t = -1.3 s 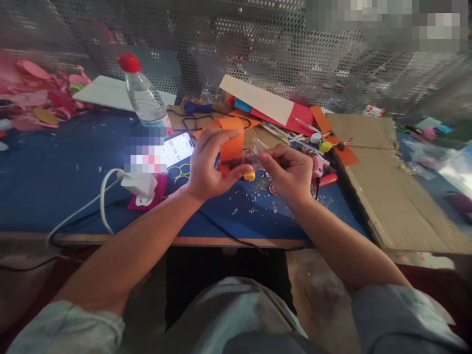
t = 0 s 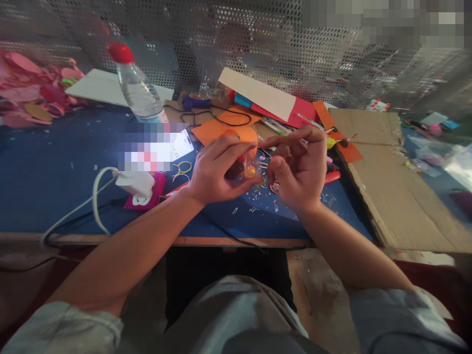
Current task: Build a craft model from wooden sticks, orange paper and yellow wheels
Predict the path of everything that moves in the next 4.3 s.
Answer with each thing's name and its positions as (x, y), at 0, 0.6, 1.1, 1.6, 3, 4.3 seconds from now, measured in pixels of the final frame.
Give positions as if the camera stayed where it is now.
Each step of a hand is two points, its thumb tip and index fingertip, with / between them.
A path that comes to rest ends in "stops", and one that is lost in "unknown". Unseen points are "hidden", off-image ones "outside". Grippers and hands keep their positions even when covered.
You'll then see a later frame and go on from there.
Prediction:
long orange paper strip: (243, 136) (244, 140) (242, 136) (235, 148) (295, 157) (278, 149)
small clear plastic bag: (251, 167) (251, 168) (255, 152) (263, 128) stops
wooden stick frame with yellow wheel: (248, 171) (248, 171) (248, 171) (248, 171) (241, 169) (245, 186)
left hand: (263, 186)/(259, 146) (261, 184)/(258, 151) (261, 190)/(254, 140) (238, 150)/(237, 128) (233, 166)/(230, 143) (243, 173)/(246, 157)
right hand: (272, 159)/(276, 141) (263, 175)/(248, 171) (255, 166)/(255, 168) (280, 123)/(289, 108) (305, 148)/(305, 149) (270, 166)/(273, 159)

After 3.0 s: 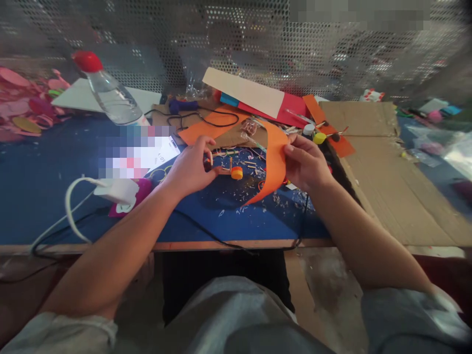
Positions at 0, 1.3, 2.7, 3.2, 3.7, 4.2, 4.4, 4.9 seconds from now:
long orange paper strip: (276, 157) (260, 150) (287, 136) (282, 180) (269, 190) (266, 187) (265, 188) (263, 184)
wooden stick frame with yellow wheel: (227, 171) (229, 189) (239, 194) (243, 192) (238, 194) (234, 196) stops
left hand: (220, 169)/(215, 146) (228, 176)/(231, 159) (235, 186)/(236, 176) (239, 185)/(238, 173) (232, 183)/(238, 162) (241, 187)/(216, 182) (237, 187)/(216, 190) (235, 187)/(219, 194)
right hand: (283, 148)/(287, 148) (253, 168)/(257, 159) (271, 155)/(277, 146) (256, 179)/(268, 170) (250, 181)/(254, 178) (248, 182)/(249, 176) stops

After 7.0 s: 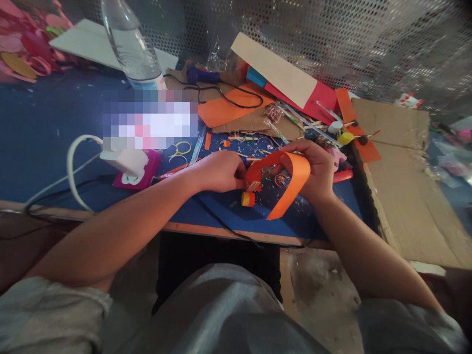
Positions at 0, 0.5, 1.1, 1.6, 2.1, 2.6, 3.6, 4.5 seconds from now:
long orange paper strip: (294, 163) (288, 168) (283, 178) (280, 181) (280, 179) (274, 179) stops
left hand: (247, 188)/(237, 187) (247, 187)/(237, 188) (242, 181)/(237, 183) (243, 174)/(235, 176) stops
right hand: (277, 157)/(282, 153) (270, 164)/(276, 155) (267, 169)/(270, 164) (262, 171)/(266, 168) (264, 169)/(268, 166) (258, 170)/(267, 163) (262, 165)/(265, 166) (261, 164)/(263, 162)

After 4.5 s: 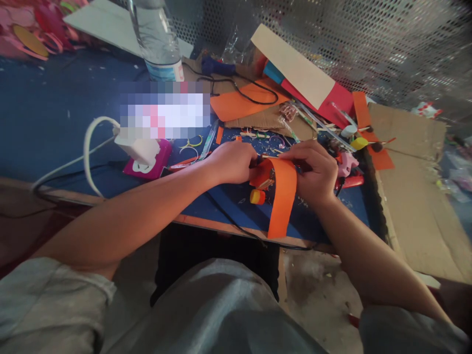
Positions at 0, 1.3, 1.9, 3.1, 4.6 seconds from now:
long orange paper strip: (284, 177) (286, 178) (276, 178) (287, 194) (286, 182)
right hand: (275, 161)/(277, 160) (271, 167)/(277, 163) (281, 163)/(281, 171) (286, 170)/(279, 163) (273, 168)/(273, 164)

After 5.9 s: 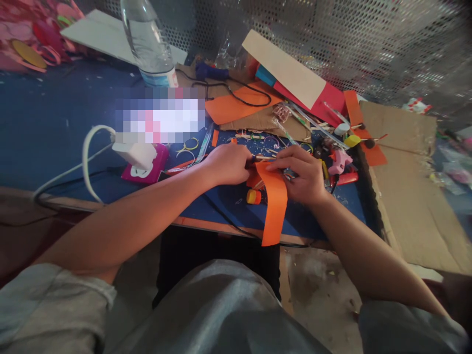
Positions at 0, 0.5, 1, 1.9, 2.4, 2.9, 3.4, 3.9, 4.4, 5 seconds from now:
long orange paper strip: (274, 187) (265, 188) (270, 185) (267, 187) (270, 185) (263, 185) (269, 187) (270, 186) (270, 186) (274, 190)
left hand: (245, 173)/(244, 173) (256, 176)/(243, 176) (251, 174)/(244, 175) (252, 175)/(244, 175) (248, 175)/(242, 175) (254, 176)/(244, 175) (253, 176)/(245, 175) (255, 175)/(244, 176) (255, 174)/(244, 176) (251, 175)/(244, 175)
right hand: (270, 169)/(266, 172) (270, 175)/(267, 163) (271, 170)/(272, 160) (263, 173)/(264, 163) (267, 168)/(267, 164) (266, 167)/(261, 160) (270, 171)/(259, 165) (267, 167)/(261, 157) (269, 165)/(263, 160) (266, 172)/(259, 167)

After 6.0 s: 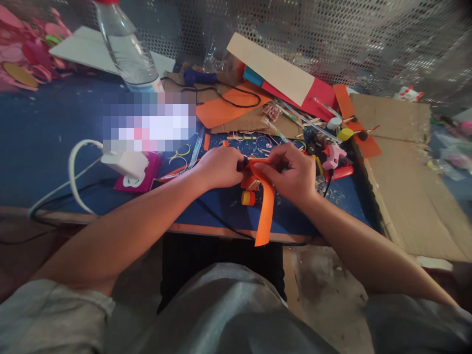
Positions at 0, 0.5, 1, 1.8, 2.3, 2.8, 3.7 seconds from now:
long orange paper strip: (267, 189) (268, 189) (266, 186) (275, 170) (292, 167) (316, 178) (295, 238)
wooden stick frame with yellow wheel: (251, 184) (251, 184) (251, 183) (254, 175) (282, 183) stops
left hand: (245, 175)/(235, 177) (246, 174)/(236, 177) (245, 174)/(237, 177) (251, 153)/(229, 161) (275, 138)/(259, 147) unknown
right hand: (254, 164)/(267, 164) (256, 163)/(255, 159) (258, 162)/(254, 161) (292, 143)/(293, 143) (315, 139)/(313, 141) (361, 135)/(339, 134) (329, 188)/(315, 191)

